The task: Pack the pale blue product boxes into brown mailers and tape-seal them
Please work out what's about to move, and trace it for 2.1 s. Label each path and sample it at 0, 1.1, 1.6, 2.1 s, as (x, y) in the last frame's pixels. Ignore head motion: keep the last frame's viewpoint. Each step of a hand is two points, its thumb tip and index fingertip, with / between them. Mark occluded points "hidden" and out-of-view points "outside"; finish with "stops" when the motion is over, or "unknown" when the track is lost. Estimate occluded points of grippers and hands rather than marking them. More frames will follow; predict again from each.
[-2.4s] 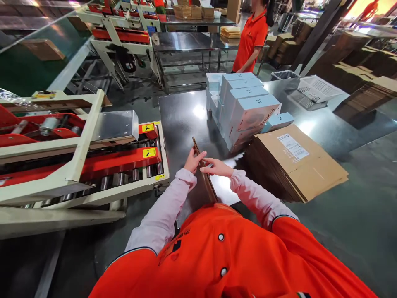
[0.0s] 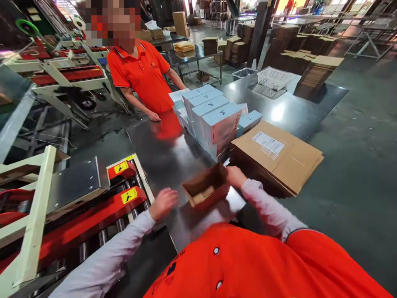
brown cardboard mailer: (206, 190) hidden (210, 204) (209, 201)
pale blue product box: (222, 126) (204, 173) (202, 176) (204, 179)
left hand: (181, 197)/(182, 197) (190, 194)/(191, 196) (187, 198)/(192, 203) (192, 199)/(184, 188)

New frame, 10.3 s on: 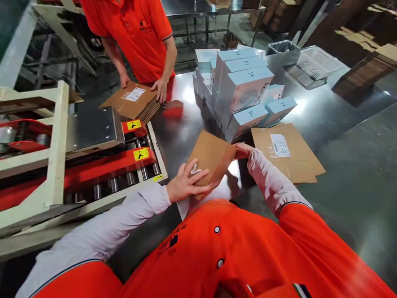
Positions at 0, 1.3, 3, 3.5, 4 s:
brown cardboard mailer: (210, 161) (208, 170) (135, 132) hidden hidden
pale blue product box: (248, 121) (208, 170) hidden hidden hidden
brown cardboard mailer: (287, 152) (287, 152) (287, 152) (274, 156) (216, 182)
left hand: (197, 187)/(205, 185) (197, 185)/(187, 178) (191, 175)/(189, 166) (257, 171)/(254, 165) (224, 156)/(218, 149)

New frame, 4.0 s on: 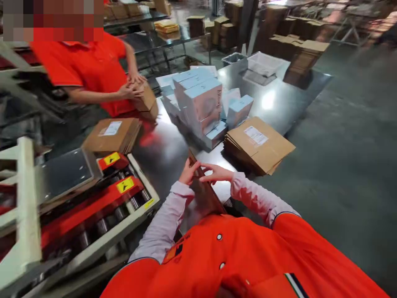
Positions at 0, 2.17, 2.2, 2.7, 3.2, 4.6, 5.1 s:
brown cardboard mailer: (205, 187) (199, 176) (200, 177) (198, 182) hidden (187, 168) (161, 166)
pale blue product box: (204, 103) (204, 103) (203, 100) (189, 164) (184, 169) hidden hidden
left hand: (201, 161)/(196, 157) (192, 123)/(179, 109) (195, 118)/(179, 104) (176, 176)/(170, 164) (171, 184)/(163, 171) (175, 177)/(165, 171) (179, 189)/(175, 183)

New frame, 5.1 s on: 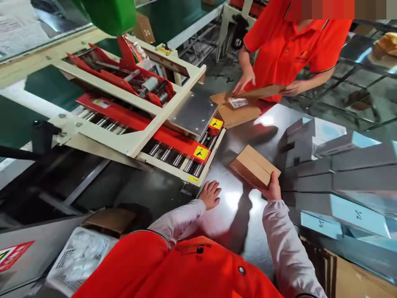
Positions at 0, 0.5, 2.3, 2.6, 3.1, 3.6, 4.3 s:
brown cardboard mailer: (233, 167) (221, 141) hidden hidden hidden hidden hidden
brown cardboard mailer: (363, 281) (363, 281) (251, 247) (246, 256) (247, 269) (246, 233) (249, 238)
pale blue product box: (347, 213) (347, 213) (347, 213) (347, 213) (347, 213) (347, 213) (286, 236)
left hand: (218, 199)/(222, 190) (219, 199)/(220, 190) (276, 226)/(278, 227) (267, 239)/(259, 234) (262, 269)/(273, 247) (264, 207)/(260, 204) (260, 233)/(266, 213)

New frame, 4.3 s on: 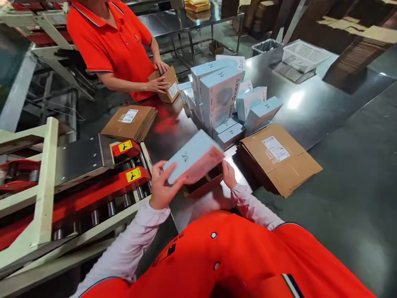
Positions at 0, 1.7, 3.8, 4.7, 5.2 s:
brown cardboard mailer: (205, 182) (178, 148) hidden hidden hidden
brown cardboard mailer: (281, 157) (281, 157) (214, 186) (207, 185) (203, 191)
left hand: (185, 173)/(179, 161) (183, 188)/(180, 184) unknown
right hand: (223, 161)/(217, 159) (188, 138)/(191, 140) (214, 179)/(212, 173) (213, 206)/(218, 206) (219, 157)/(219, 166)

